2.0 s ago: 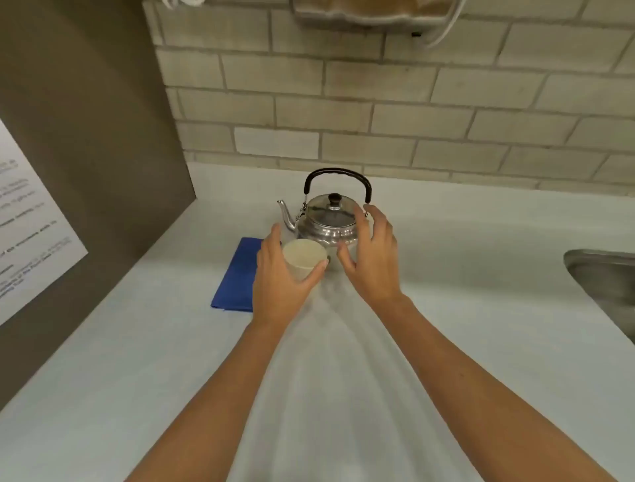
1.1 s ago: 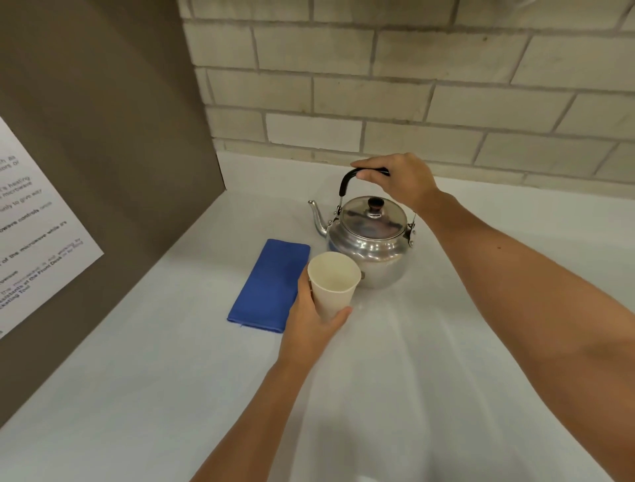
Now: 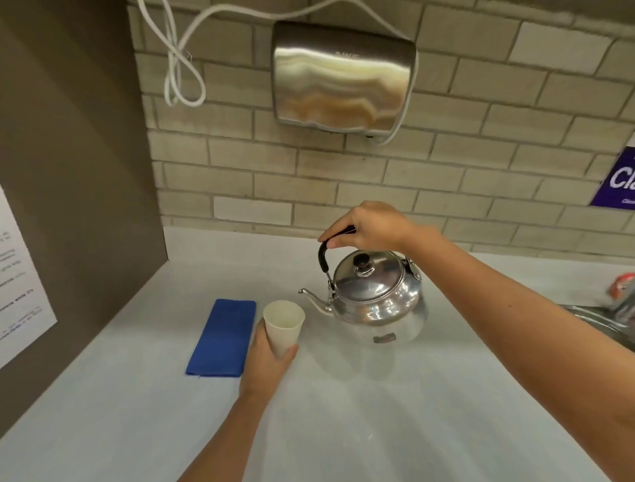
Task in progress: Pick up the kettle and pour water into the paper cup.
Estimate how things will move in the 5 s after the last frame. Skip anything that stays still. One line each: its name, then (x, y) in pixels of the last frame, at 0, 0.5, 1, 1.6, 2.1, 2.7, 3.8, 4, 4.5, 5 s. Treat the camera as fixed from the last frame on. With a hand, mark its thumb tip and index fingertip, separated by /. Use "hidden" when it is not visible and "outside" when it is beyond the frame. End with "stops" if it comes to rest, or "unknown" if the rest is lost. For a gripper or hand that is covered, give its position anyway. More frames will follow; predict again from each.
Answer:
silver metal kettle with black handle: (376, 297) (371, 298) (372, 288) (373, 287) (374, 289) (372, 287) (370, 288) (370, 294) (358, 286) (313, 292)
right hand: (326, 243)/(318, 238) (308, 263)/(302, 257) (302, 259)/(296, 254) (300, 259)/(293, 254) (300, 261)/(293, 256) (297, 261)/(291, 256) (297, 258)/(291, 253) (304, 258)/(298, 252) (333, 221)/(328, 216) (300, 234)/(297, 232)

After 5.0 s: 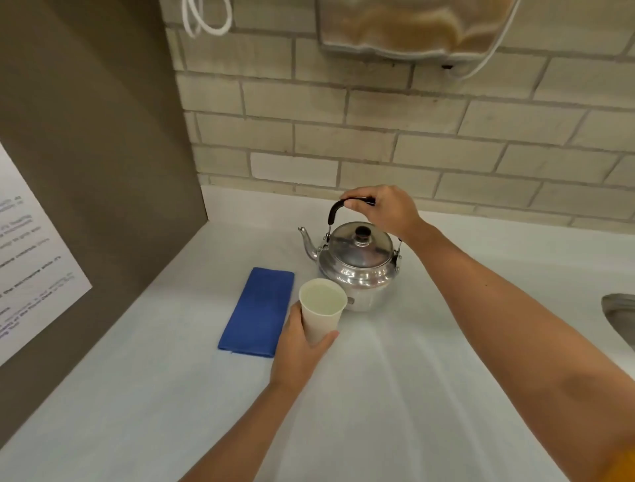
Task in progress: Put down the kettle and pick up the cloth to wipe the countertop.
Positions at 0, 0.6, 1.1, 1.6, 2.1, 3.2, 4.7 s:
folded blue cloth: (258, 311) (258, 311) (258, 311) (258, 311) (266, 309) (381, 410) (297, 439)
left hand: (339, 332)/(311, 302) (338, 333)/(311, 303) (330, 346)/(306, 298) (262, 320)/(268, 292) (279, 294)/(285, 275) (397, 383)/(379, 348) (319, 407)/(305, 367)
right hand: (346, 201)/(342, 198) (339, 206)/(335, 202) (371, 285)/(366, 263) (375, 378)/(382, 354) (375, 378)/(384, 350) (447, 396)/(432, 365) (425, 391)/(426, 361)

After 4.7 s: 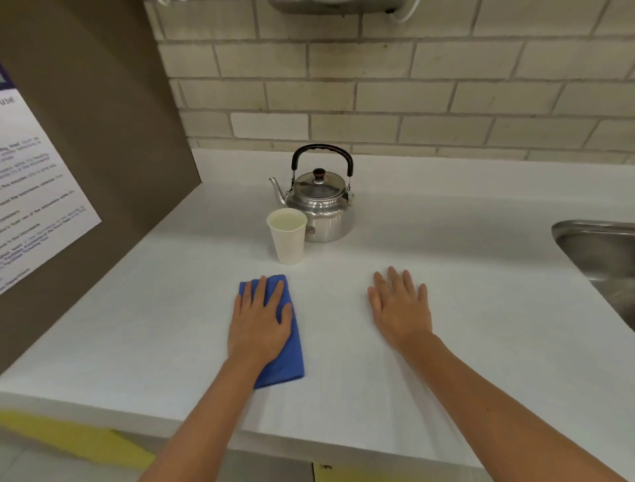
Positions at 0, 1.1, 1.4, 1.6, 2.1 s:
folded blue cloth: (271, 331) (253, 273) (216, 272) (216, 246) (243, 251)
left hand: (285, 303)/(276, 277) (263, 253)/(258, 234) (229, 252)/(225, 234) (229, 230)/(225, 215) (260, 235)/(260, 219)
right hand: (373, 290)/(379, 272) (333, 262)/(339, 251) (328, 257)/(338, 247) (334, 255)/(343, 244) (334, 255)/(343, 244)

